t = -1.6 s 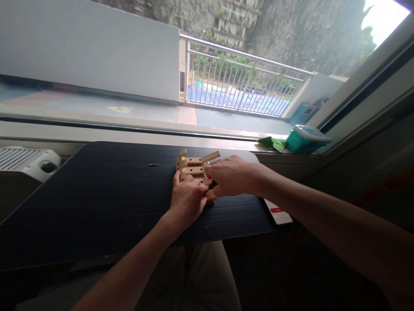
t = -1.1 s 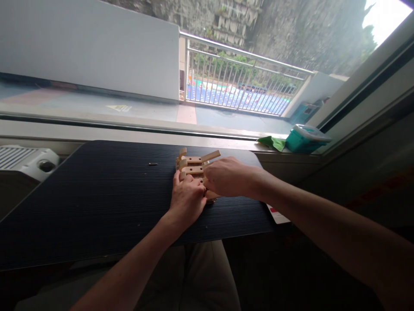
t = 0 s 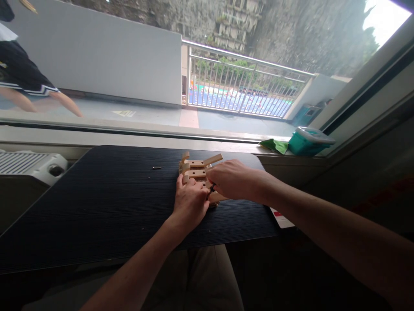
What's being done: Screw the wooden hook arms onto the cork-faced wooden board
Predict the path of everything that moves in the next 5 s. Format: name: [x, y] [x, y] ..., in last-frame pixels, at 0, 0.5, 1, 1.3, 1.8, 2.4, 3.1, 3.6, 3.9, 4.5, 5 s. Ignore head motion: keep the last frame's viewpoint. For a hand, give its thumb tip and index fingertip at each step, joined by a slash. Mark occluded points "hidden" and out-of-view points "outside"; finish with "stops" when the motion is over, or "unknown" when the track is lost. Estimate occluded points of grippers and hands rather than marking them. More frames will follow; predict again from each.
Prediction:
red and black screwdriver: [213, 187] [214, 188] [211, 187] [214, 188] [211, 190] [212, 189] [211, 190] [211, 190] [209, 187] [204, 187] [209, 185]
left hand: [210, 199]/[208, 199] [212, 198]/[209, 198] [210, 198]/[209, 197] [211, 198]/[209, 199] [211, 198]/[210, 195] [211, 198]/[209, 197] [210, 198]/[211, 197] [196, 200]/[196, 185] [191, 205]/[188, 190] [188, 201]/[187, 192] [188, 201]/[187, 193]
right hand: [216, 187]/[218, 189] [217, 193]/[216, 190] [213, 188]/[216, 189] [217, 195]/[214, 190] [212, 187]/[213, 188] [215, 188]/[217, 189] [210, 186]/[214, 188] [215, 188]/[214, 186] [210, 187]/[211, 187] [206, 187]/[208, 190] [213, 185]/[211, 183]

